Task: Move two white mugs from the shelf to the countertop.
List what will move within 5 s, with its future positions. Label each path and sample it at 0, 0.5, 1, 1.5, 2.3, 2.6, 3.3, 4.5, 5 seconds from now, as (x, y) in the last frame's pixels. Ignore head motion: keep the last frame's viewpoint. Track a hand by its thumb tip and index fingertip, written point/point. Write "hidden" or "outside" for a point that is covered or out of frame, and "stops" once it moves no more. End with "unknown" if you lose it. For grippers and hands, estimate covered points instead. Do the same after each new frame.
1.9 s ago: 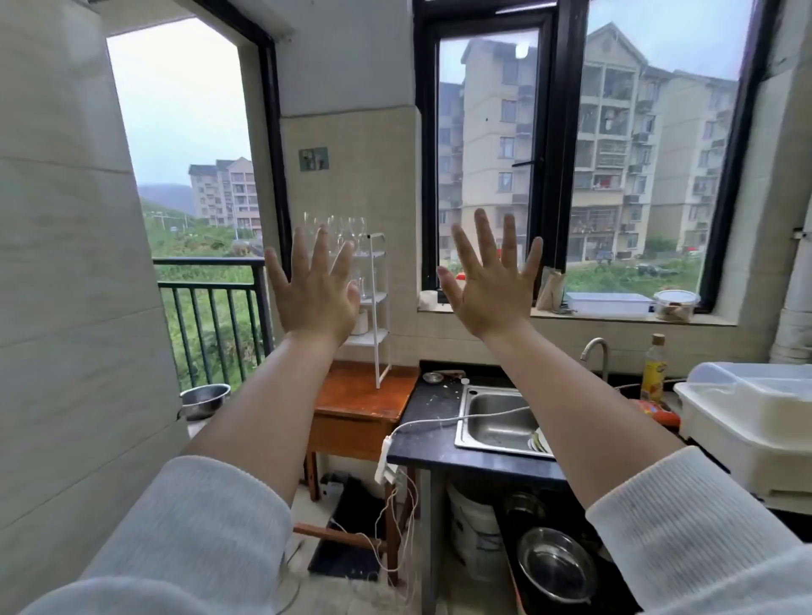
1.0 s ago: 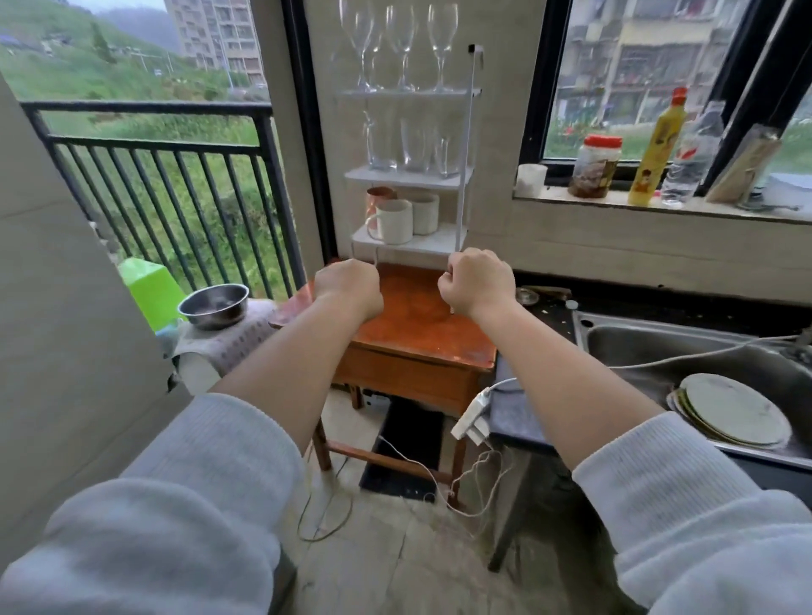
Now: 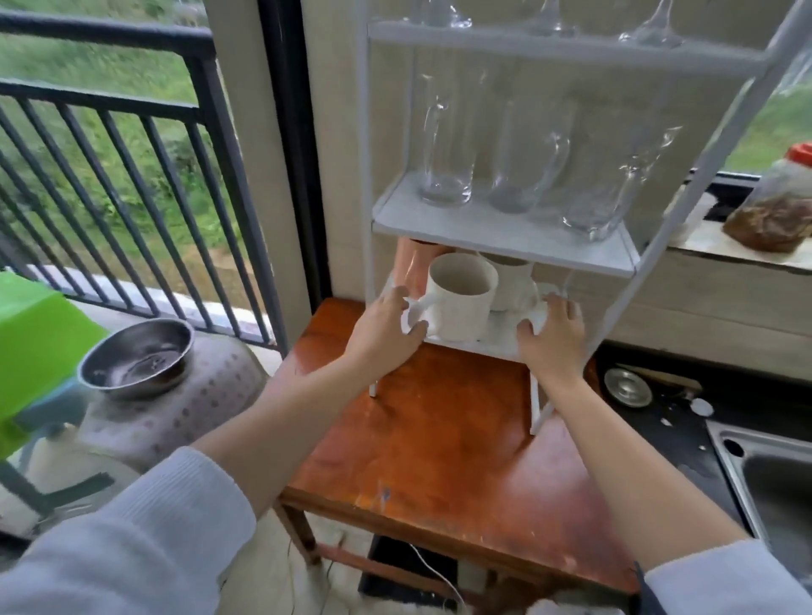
plain white mug: (459, 297) (458, 297) (412, 349) (499, 444) hidden hidden hidden hidden hidden
white mug with printed design: (510, 283) (511, 285) (520, 320) (680, 526) hidden hidden hidden hidden hidden
left hand: (425, 318)/(409, 289) (430, 309)/(432, 304) (374, 371)/(377, 373) (440, 469)/(443, 472) unknown
right hand: (526, 320)/(542, 297) (508, 296)/(505, 299) (527, 345)/(548, 349) (692, 575)/outside unknown

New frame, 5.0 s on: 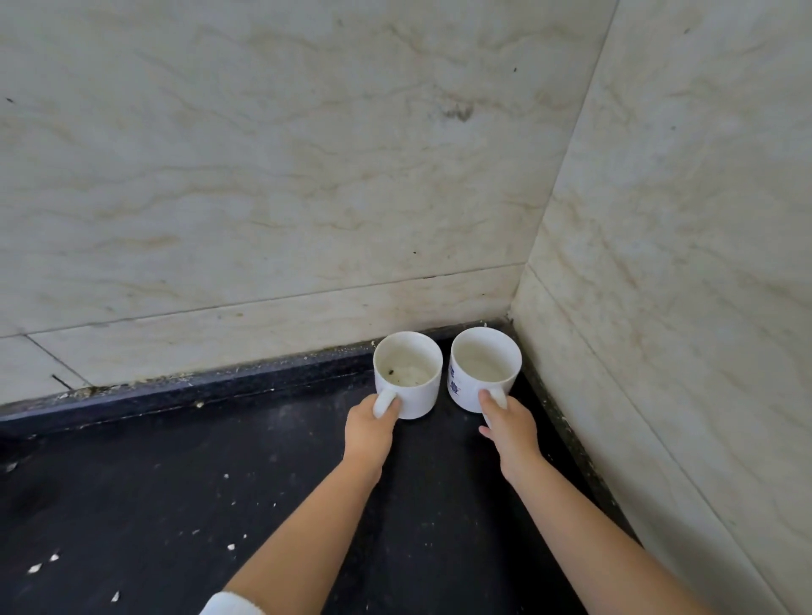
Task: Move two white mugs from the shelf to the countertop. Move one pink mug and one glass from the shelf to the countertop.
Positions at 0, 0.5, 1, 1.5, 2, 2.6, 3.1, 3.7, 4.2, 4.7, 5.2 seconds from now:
left hand: (394, 399)/(395, 414) (305, 416)/(305, 413) unknown
right hand: (480, 392)/(478, 394) (406, 419)/(406, 386) unknown

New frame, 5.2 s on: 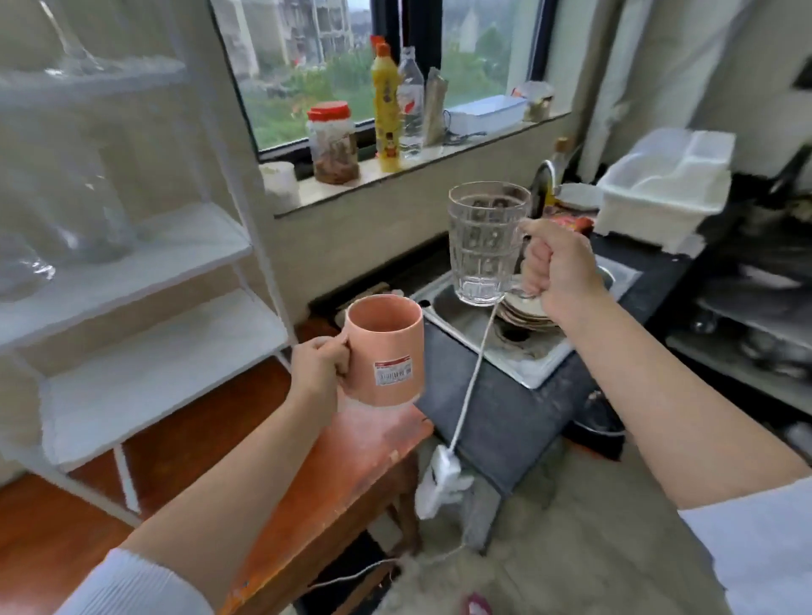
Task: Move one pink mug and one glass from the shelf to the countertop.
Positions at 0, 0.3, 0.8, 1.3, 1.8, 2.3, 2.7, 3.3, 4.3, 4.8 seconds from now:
pink mug: (383, 350) (613, 335) outside outside outside outside outside outside outside outside
faceted glass mug: (487, 243) (784, 294) outside outside outside outside outside outside outside hidden
left hand: (344, 369)/(338, 374) (579, 338)/(575, 329) outside outside outside outside outside outside outside outside
right hand: (520, 223)/(555, 263) outside outside outside outside outside outside outside outside outside

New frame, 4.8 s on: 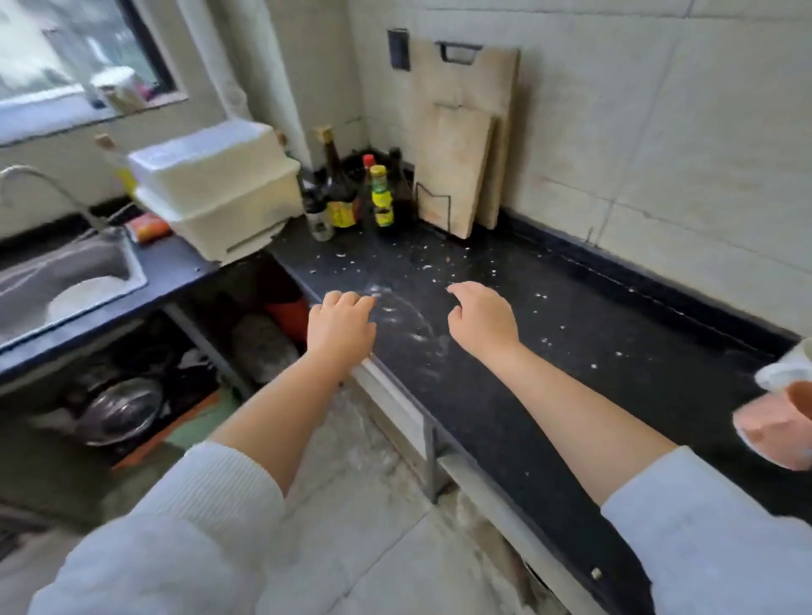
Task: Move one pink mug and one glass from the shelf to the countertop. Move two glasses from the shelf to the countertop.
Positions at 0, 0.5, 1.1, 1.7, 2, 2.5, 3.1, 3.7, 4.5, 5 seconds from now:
tall smooth glass mug: hidden hidden outside outside outside outside outside outside outside (227, 342)
ribbed glass mug: hidden hidden outside outside outside outside outside outside outside (208, 452)
left hand: (370, 316)/(369, 294) outside outside outside outside outside outside outside outside (229, 317)/(184, 317)
right hand: (460, 306)/(450, 289) outside outside outside outside outside outside outside outside (255, 464)/(196, 496)

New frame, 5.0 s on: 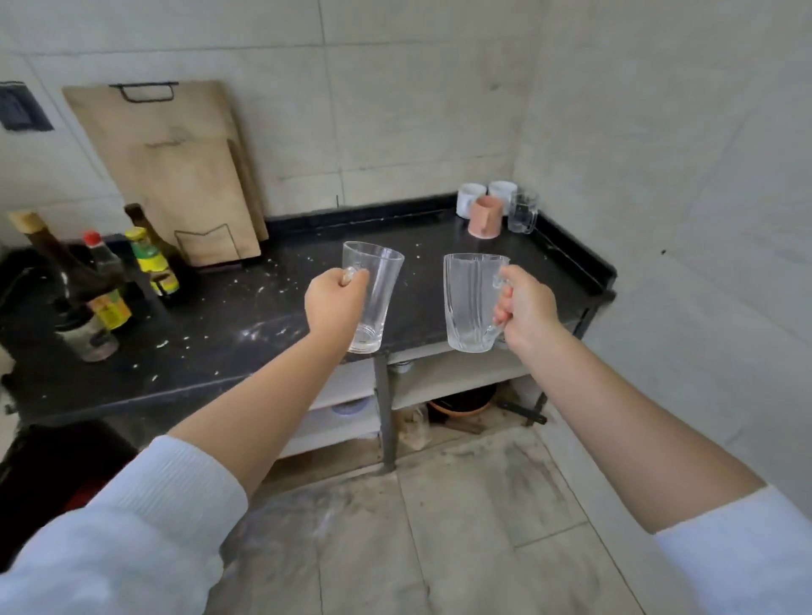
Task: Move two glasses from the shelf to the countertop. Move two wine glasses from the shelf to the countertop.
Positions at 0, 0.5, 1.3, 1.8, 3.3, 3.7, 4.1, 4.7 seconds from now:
tall smooth glass mug: (369, 297) (455, 230) (418, 200) (430, 192) hidden hidden hidden hidden
ribbed glass mug: (473, 302) (548, 229) (468, 195) (461, 200) hidden hidden hidden hidden
left hand: (358, 277)/(341, 293) (451, 213)/(449, 219) (426, 195)/(422, 206) (434, 199)/(430, 200) (316, 290)/(300, 287) outside unknown
right hand: (497, 275)/(511, 291) (564, 223)/(575, 222) (470, 191)/(469, 198) (465, 210)/(469, 203) (369, 269)/(361, 269) (135, 481)/(105, 482) unknown

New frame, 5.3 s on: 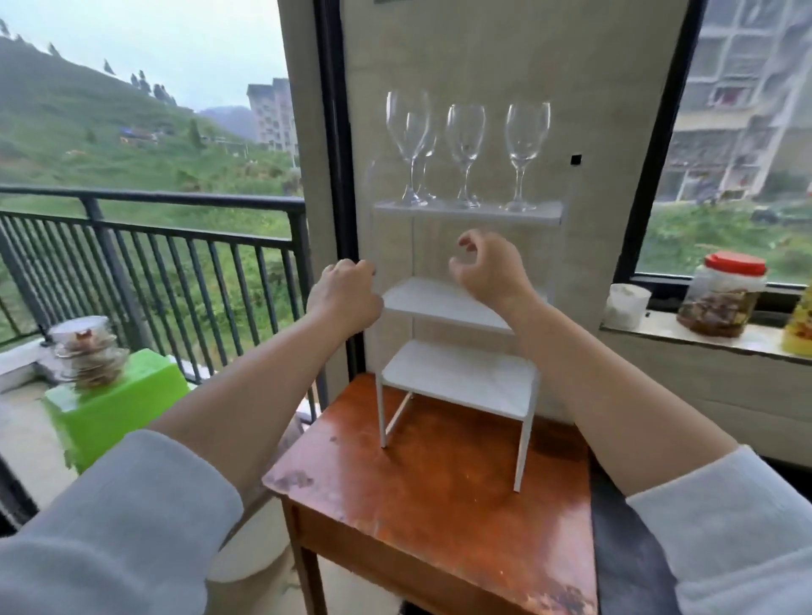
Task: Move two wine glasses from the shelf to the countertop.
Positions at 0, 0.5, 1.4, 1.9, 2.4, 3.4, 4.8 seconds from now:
large wine glass: (409, 142) (409, 142) (405, 137) (488, 180) outside hidden hidden
smaller wine glass: (524, 150) (524, 150) (532, 135) (603, 173) hidden hidden hidden
left hand: (369, 292)/(366, 264) (412, 184)/(398, 177) (411, 121)/(395, 127) (485, 154)/(488, 166) outside unknown
right hand: (453, 260)/(459, 244) (505, 161)/(521, 155) (498, 125)/(506, 134) (561, 140)/(609, 130) unknown

